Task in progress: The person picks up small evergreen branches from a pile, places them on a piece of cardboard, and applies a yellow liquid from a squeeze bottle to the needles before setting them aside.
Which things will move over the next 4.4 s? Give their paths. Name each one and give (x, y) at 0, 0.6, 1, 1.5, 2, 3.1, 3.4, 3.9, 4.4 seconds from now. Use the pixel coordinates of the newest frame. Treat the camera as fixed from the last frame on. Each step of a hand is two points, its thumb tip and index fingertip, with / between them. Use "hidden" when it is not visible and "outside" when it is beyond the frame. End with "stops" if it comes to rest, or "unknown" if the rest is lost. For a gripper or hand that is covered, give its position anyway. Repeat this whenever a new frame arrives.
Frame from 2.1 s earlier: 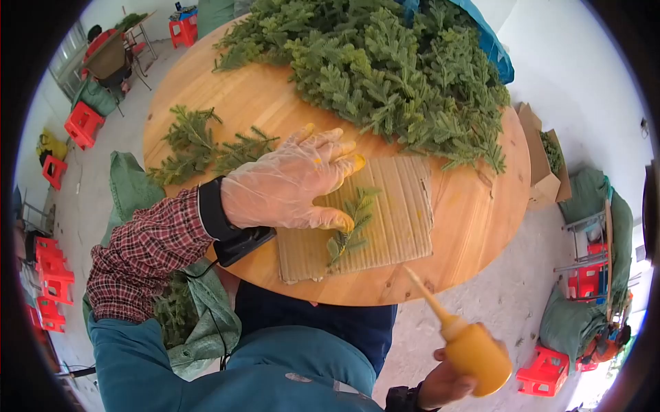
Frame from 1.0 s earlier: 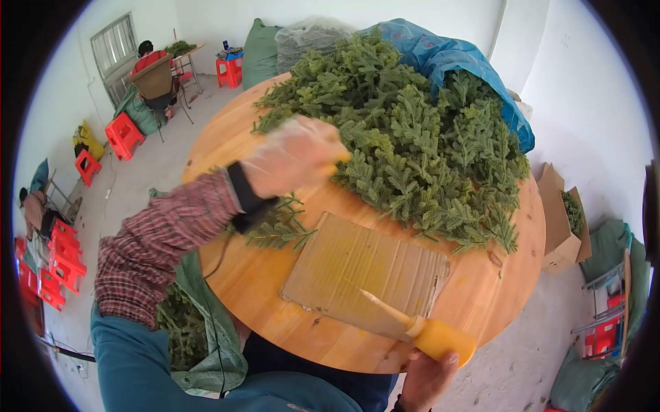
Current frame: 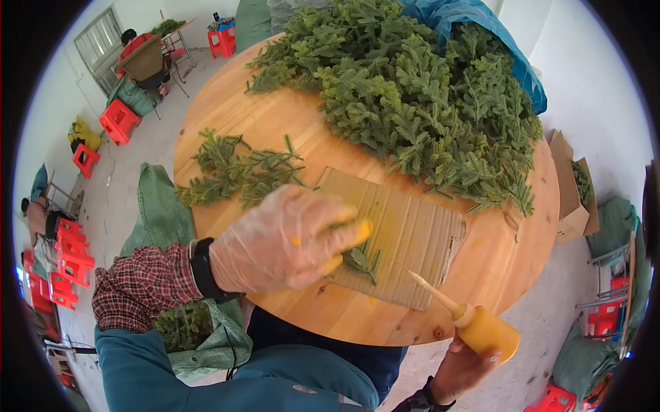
yellow squeeze bottle: (486, 333) (429, 328) (417, 315) (426, 332) (445, 351) (471, 320) (470, 316) stops
small evergreen sprig: (357, 255) (355, 238) (354, 236) (356, 236) (359, 237) (307, 181) (250, 163) hidden hidden
small evergreen sprig: hidden hidden hidden hidden hidden hidden hidden (365, 60) (351, 45)
left hand: (331, 260)/(358, 231) (327, 281)/(350, 257) (327, 278)/(346, 256) (328, 277)/(347, 256) (328, 286)/(350, 258) (293, 175)/(307, 153) (229, 183)/(231, 160) (348, 66)/(353, 63) (344, 55)/(336, 43)
right hand: (498, 359)/(495, 319) (405, 349)/(455, 311) (387, 334)/(447, 300) (399, 353)/(455, 314) (427, 368)/(468, 330) (484, 344)/(475, 311) (481, 336)/(473, 306) stops

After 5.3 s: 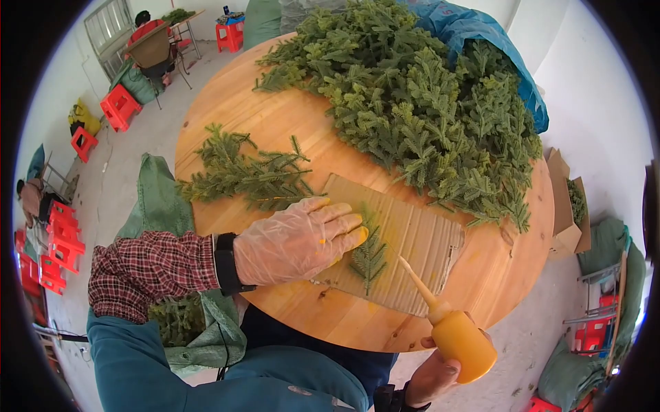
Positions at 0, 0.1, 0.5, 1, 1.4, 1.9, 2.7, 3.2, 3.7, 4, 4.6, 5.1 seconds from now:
yellow squeeze bottle: (462, 344) (456, 342) (425, 330) (412, 323) (414, 345) (419, 371) (480, 369) (458, 289) (444, 307) (446, 309) (453, 311) (480, 339)
small evergreen sprig: (367, 250) (367, 252) (370, 249) (370, 247) (371, 246) (373, 247) (372, 261) (256, 161) hidden hidden hidden hidden
small evergreen sprig: hidden hidden hidden hidden hidden hidden hidden hidden hidden (389, 147) (375, 127) (374, 226)
left hand: (335, 252)/(365, 231) (335, 256)/(360, 236) (338, 265)/(358, 236) (339, 266)/(356, 236) (340, 268)/(356, 237) (345, 267)/(356, 238) (352, 253)/(378, 224) (243, 152)/(242, 136) (338, 133)/(338, 125) (374, 145)/(365, 141) (379, 105)/(378, 102) (393, 218)/(392, 224)
right hand: (458, 365)/(477, 325) (452, 363)/(477, 323) (389, 343)/(454, 318) (370, 338)/(445, 312) (372, 357)/(445, 333) (386, 380)/(451, 357) (490, 391)/(495, 359) (483, 302)/(466, 276) (462, 323)/(452, 295) (464, 325)/(453, 298) (469, 329)/(457, 301) (494, 360)/(485, 329)

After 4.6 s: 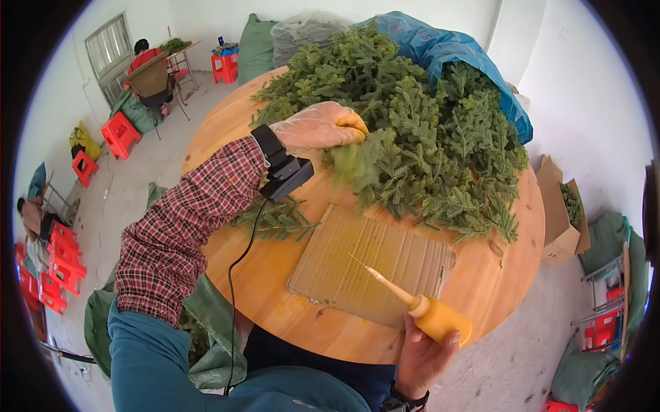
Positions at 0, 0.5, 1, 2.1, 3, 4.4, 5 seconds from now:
yellow squeeze bottle: (441, 320) (473, 345) (476, 349) (471, 342) (461, 343) (442, 348) (444, 350)
small evergreen sprig: (359, 160) (361, 248) (344, 312) (344, 312) (350, 300) stops
left hand: (362, 139)/(362, 135) (377, 239)/(378, 245) (340, 297)/(352, 272) (343, 259)/(352, 236) (303, 321)/(308, 311) (305, 322)/(324, 303) (305, 323)/(325, 303)
right hand: (458, 335)/(446, 310) (489, 364)/(478, 335) (494, 365)/(485, 338) (488, 358)/(480, 330) (477, 359)/(471, 322) (435, 366)/(462, 325) (434, 367)/(463, 327)

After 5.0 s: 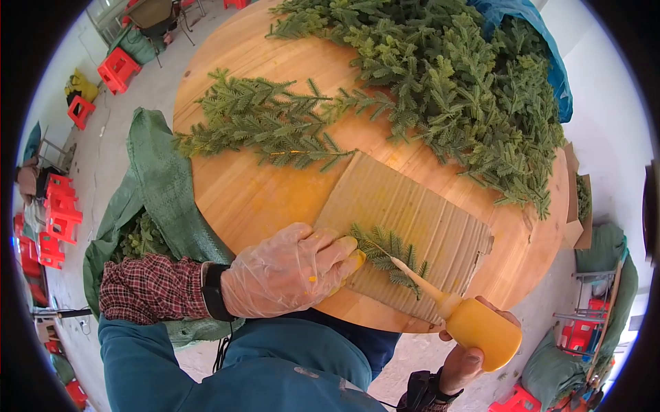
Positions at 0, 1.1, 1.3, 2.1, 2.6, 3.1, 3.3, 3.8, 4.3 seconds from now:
yellow squeeze bottle: (482, 333) (490, 370) (493, 374) (496, 349) (496, 349) (500, 347) (508, 356) (494, 347) (494, 342)
small evergreen sprig: (386, 255) (393, 258) (395, 259) (260, 95) hidden hidden hidden hidden hidden
small evergreen sprig: (360, 103) (360, 103) (360, 103) (360, 103) (367, 104) (394, 74) (393, 230) (393, 253) (394, 256)
left hand: (324, 281)/(353, 258) (333, 283)/(354, 261) (337, 278)/(354, 253) (221, 86)/(232, 62) (322, 111)/(314, 94) (351, 61)/(356, 54) (366, 213)/(395, 185) (332, 261)/(381, 237) (344, 261)/(375, 237)
right hand: (477, 356)/(498, 307) (486, 390)/(508, 350) (491, 392)/(507, 353) (501, 371)/(499, 334) (502, 369)/(499, 334) (502, 367)/(495, 333) (512, 377)/(504, 342) (510, 368)/(515, 333) (502, 360)/(507, 323)

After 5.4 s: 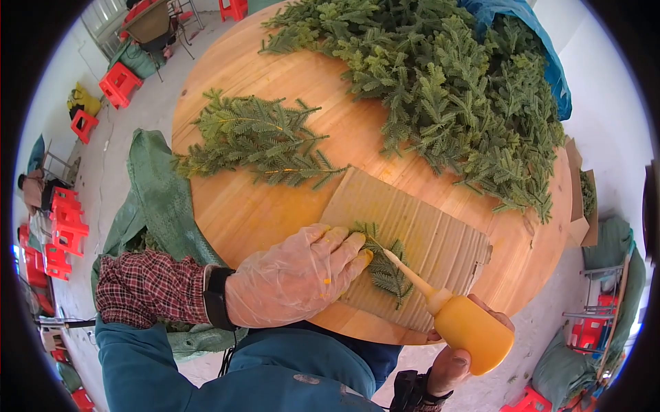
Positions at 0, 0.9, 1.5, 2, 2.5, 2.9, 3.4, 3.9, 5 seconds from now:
yellow squeeze bottle: (471, 332) (475, 366) (471, 389) (486, 394) (497, 377) (497, 368) (498, 361) (500, 361) (502, 376)
small evergreen sprig: (384, 264) (386, 264) (387, 265) (388, 278) (349, 252) (341, 257) (265, 121) hidden hidden
left hand: (333, 282)/(355, 253) (334, 281)/(355, 254) (332, 287)/(357, 257) (369, 269)/(386, 249) (313, 222)/(331, 199) (314, 227)/(365, 223) (241, 135)/(243, 90) (343, 131)/(343, 101) (350, 252)/(401, 224)
right hand: (463, 359)/(485, 311) (469, 390)/(494, 341) outside/(487, 367) outside/(494, 372) (495, 397)/(504, 357) (500, 392)/(504, 355) (500, 384)/(505, 348) (502, 384)/(504, 346) (504, 399)/(512, 357)

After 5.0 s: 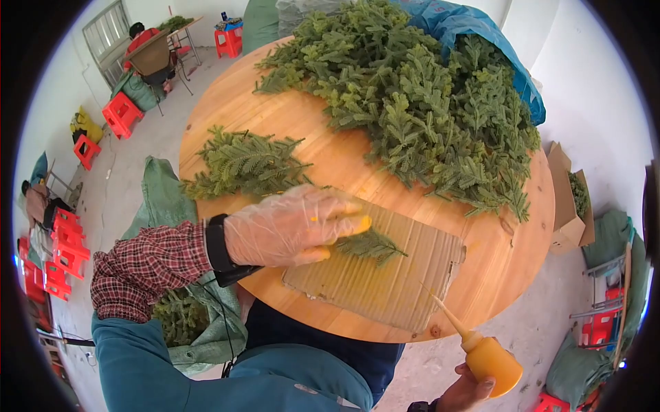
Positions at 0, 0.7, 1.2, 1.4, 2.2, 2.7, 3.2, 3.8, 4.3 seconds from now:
yellow squeeze bottle: (491, 364) (481, 319) (479, 317) (472, 315) (460, 301) (474, 315) (486, 331) (501, 349) (497, 344)
small evergreen sprig: (368, 244) (369, 244) (374, 243) (372, 240) (369, 241) (371, 241) (373, 242) (381, 249) (251, 145)
left hand: (329, 252)/(368, 224) (322, 267)/(345, 249) (330, 257)/(355, 239) (326, 262)/(356, 240) (319, 271)/(354, 242) (321, 267)/(358, 243) (328, 263)/(356, 242) (342, 256)/(378, 239) (231, 162)/(246, 142)
right hand: (494, 383)/(501, 346) (484, 337)/(490, 298) (481, 332)/(492, 298) (465, 334)/(490, 297) (458, 315)/(476, 281) (465, 329)/(486, 294) (483, 341)/(504, 312) (495, 369)/(509, 338) (488, 353)/(494, 321)

